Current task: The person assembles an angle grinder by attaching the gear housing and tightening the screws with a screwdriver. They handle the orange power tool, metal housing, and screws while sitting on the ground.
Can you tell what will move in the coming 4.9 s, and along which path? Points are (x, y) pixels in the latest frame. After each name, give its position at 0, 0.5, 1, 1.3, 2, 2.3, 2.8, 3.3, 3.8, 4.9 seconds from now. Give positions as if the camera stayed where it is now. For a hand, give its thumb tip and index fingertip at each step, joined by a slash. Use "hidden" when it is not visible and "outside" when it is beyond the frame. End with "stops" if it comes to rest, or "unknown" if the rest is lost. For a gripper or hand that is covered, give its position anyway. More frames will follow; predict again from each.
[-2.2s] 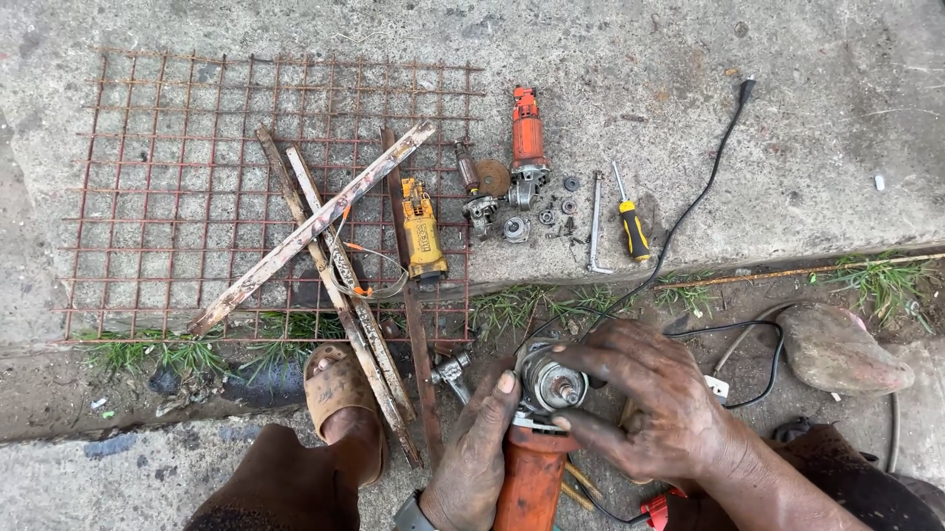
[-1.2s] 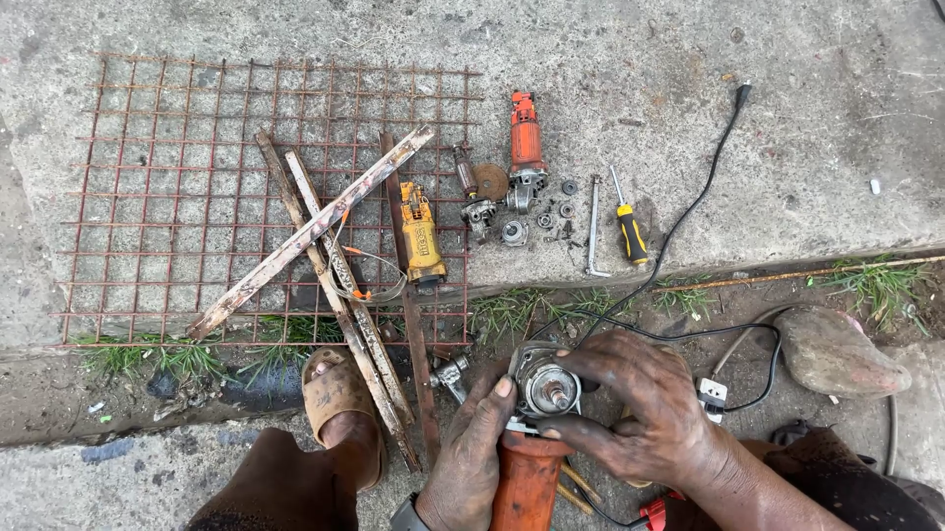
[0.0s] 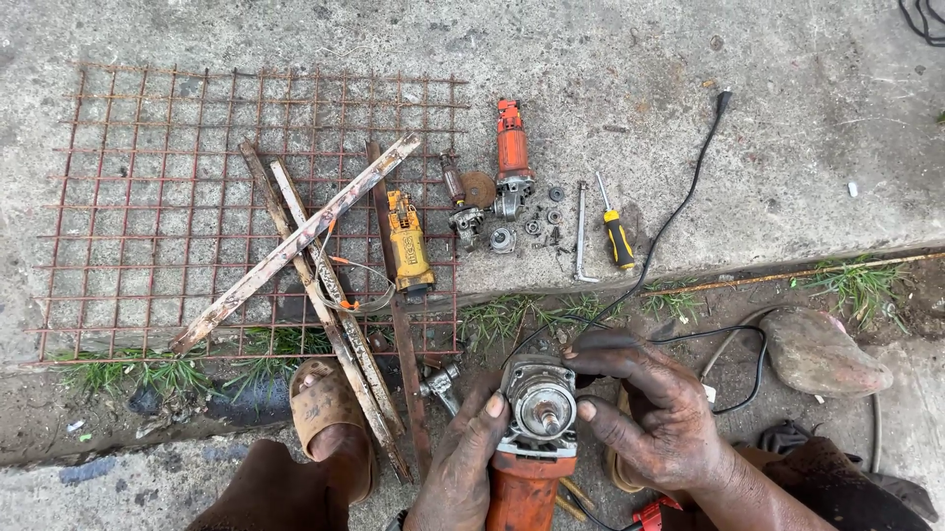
orange angle grinder with metal gear head: (530, 463) (532, 465) (531, 463) (532, 464) (531, 462) (529, 450) (537, 433) (554, 474) (553, 472) (511, 417)
left hand: (494, 405)/(523, 371) (496, 404)/(528, 375) (497, 406)/(527, 374) (496, 407)/(525, 375) (496, 405)/(523, 376) (497, 392)/(524, 368) (569, 463)/(522, 373) (571, 505)/(543, 413) (575, 516)/(549, 415) (509, 383)/(489, 332)
right hand: (582, 415)/(572, 372) (582, 419)/(575, 379) (580, 419)/(572, 382) (579, 418)/(575, 383) (580, 416)/(577, 379) (592, 429)/(567, 345) (587, 459)/(566, 371) (611, 526)/(583, 438) (615, 504)/(579, 438) (518, 474)/(534, 377)

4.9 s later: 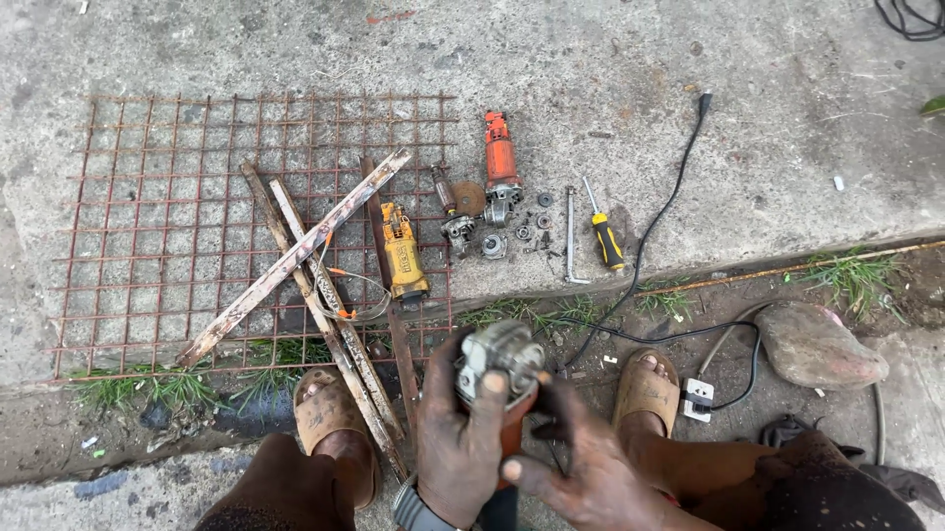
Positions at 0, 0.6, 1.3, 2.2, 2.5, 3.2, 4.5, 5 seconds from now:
orange angle grinder with metal gear head: (502, 410) (483, 454) (472, 474) hidden hidden (431, 473) outside outside
small dark screw: hidden hidden hidden hidden (557, 266) (575, 221) hidden hidden
left hand: (497, 375)/(478, 329) (460, 396)/(477, 334) (480, 456)/(482, 382) unknown
right hand: (510, 465)/(525, 373) (521, 510)/(478, 440) (507, 525)/(462, 465) (574, 274)/(567, 268) (553, 268)/(551, 263) (580, 235)/(575, 225) outside outside

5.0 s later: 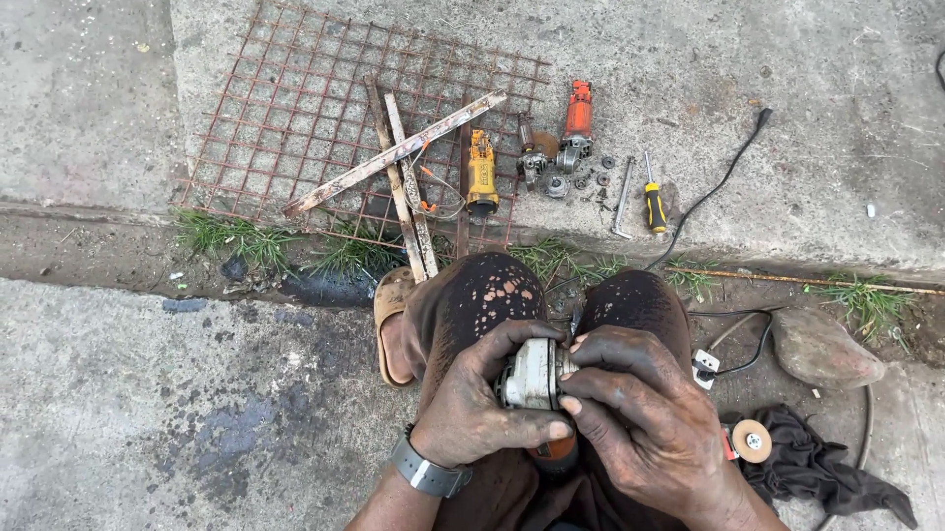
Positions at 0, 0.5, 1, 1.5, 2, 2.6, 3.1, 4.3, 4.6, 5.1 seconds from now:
left hand: (561, 434)/(556, 341) (560, 435)/(554, 346) (562, 443)/(557, 353) (565, 441)/(556, 353) (565, 442)/(557, 354) (569, 439)/(559, 353) (571, 442)/(561, 354) (572, 445)/(562, 352) (572, 442)/(560, 360) (529, 404)/(520, 335)
right hand: (565, 405)/(569, 387) (563, 411)/(566, 391) (563, 415)/(578, 397) (563, 416)/(577, 398) (568, 421)/(579, 402) (570, 418)/(581, 400) (575, 416)/(577, 395) (573, 417)/(580, 394) (578, 423)/(591, 407) (644, 330)/(648, 310)

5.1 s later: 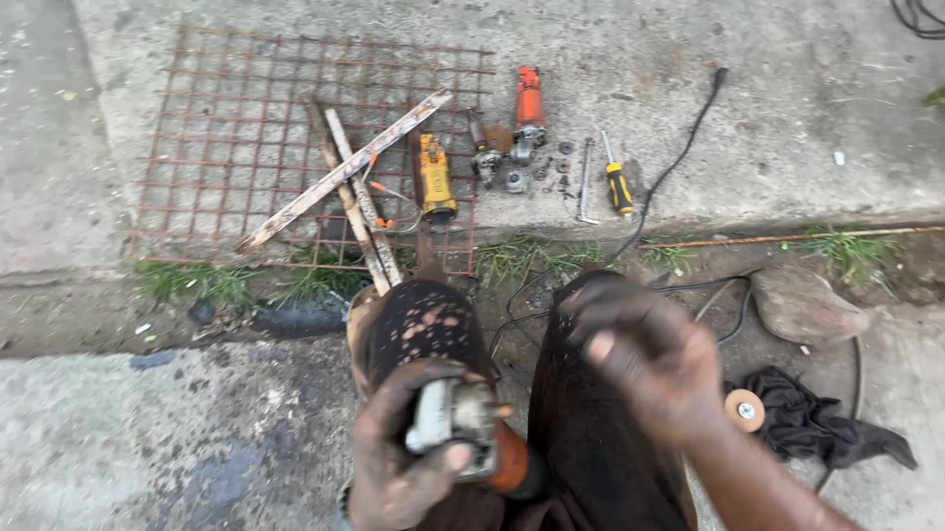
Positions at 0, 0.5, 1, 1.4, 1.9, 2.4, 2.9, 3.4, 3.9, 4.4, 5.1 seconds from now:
orange angle grinder with metal gear head: (480, 440) (485, 361) (488, 299) (501, 376) (498, 436) (509, 434) (514, 435) (513, 437) (512, 435) (518, 436) (525, 435)
yellow and black screwdriver: hidden (611, 173) (679, 139) (708, 356) (705, 400) (708, 406) (726, 383) (733, 384) (721, 368) (710, 378) (721, 396)
small dark screw: hidden hidden hidden hidden hidden hidden hidden hidden (539, 377) (526, 388) (521, 387)
right hand: (593, 343)/(594, 321) (618, 206)/(636, 195) (690, 175)/(696, 165) (822, 381)/(800, 336) (818, 430)/(797, 386) (820, 439)/(795, 390) (852, 369)/(863, 329) (902, 363)/(861, 328) (867, 367)/(826, 328) (827, 385)/(808, 316) (914, 409)/(871, 372)

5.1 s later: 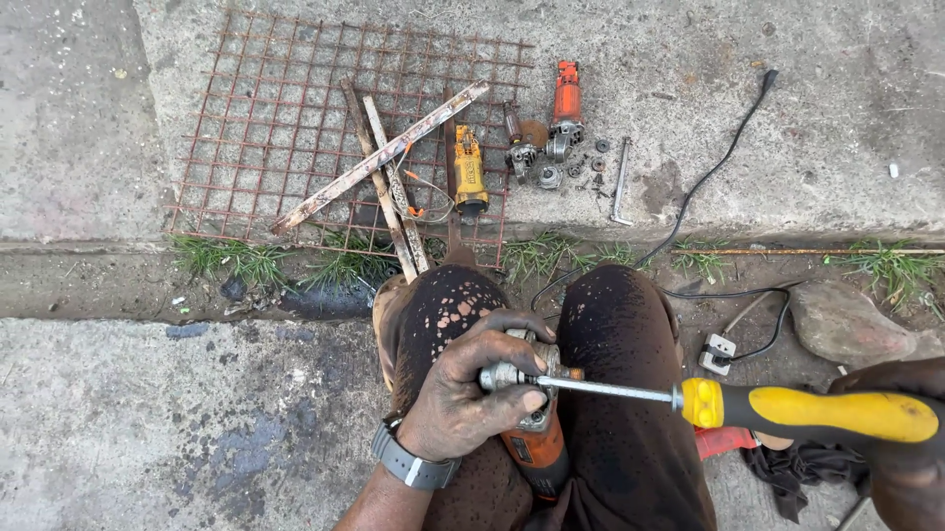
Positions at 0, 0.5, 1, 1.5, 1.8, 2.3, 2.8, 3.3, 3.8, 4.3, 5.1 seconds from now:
yellow and black screwdriver: (735, 406) (748, 404) (741, 410) (731, 412) (728, 410) (722, 431) (718, 443) (722, 444) (726, 432) stops
left hand: (540, 400)/(538, 369) (548, 403)/(542, 369) (545, 402)/(530, 317) (550, 406)/(543, 340) (540, 401)/(541, 343) (537, 406)/(537, 347) (545, 413)/(543, 353) stops
right hand: (943, 437)/(900, 395) (848, 453)/(821, 379) (841, 475)/(870, 396) (791, 465)/(785, 385) (768, 447)/(774, 386) (772, 490)/(767, 424) (764, 500)/(773, 433) (778, 507)/(765, 429) (767, 489)/(768, 424) (762, 497)/(757, 400) (764, 462)/(756, 409)

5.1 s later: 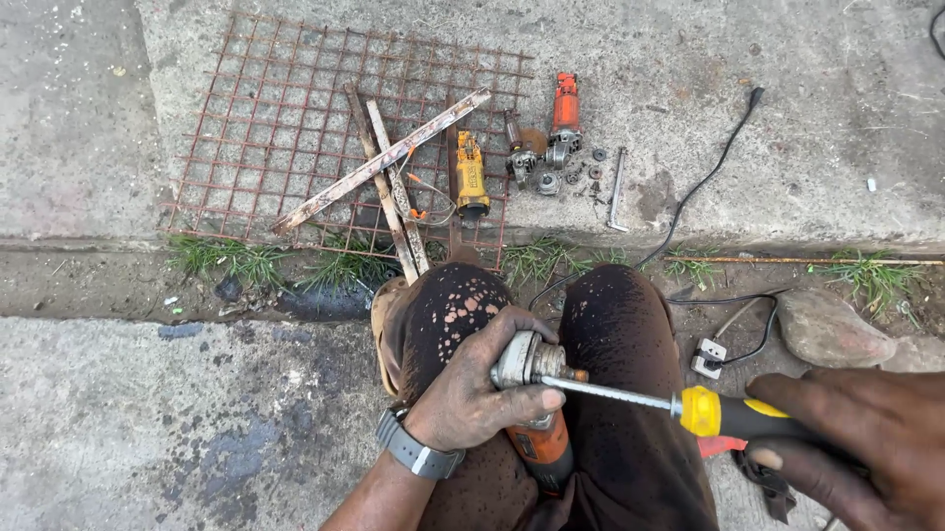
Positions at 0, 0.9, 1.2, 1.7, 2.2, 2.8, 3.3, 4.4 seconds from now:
yellow and black screwdriver: (725, 416) (722, 400) (723, 399) (716, 410) (714, 415) (718, 403) stops
right hand: (765, 450)/(757, 399) (756, 438)/(762, 365) (764, 463)/(769, 394) (763, 464)/(760, 408) (760, 466)/(766, 398) (772, 447)/(773, 386) (760, 446)/(769, 386) (769, 436)/(759, 379)

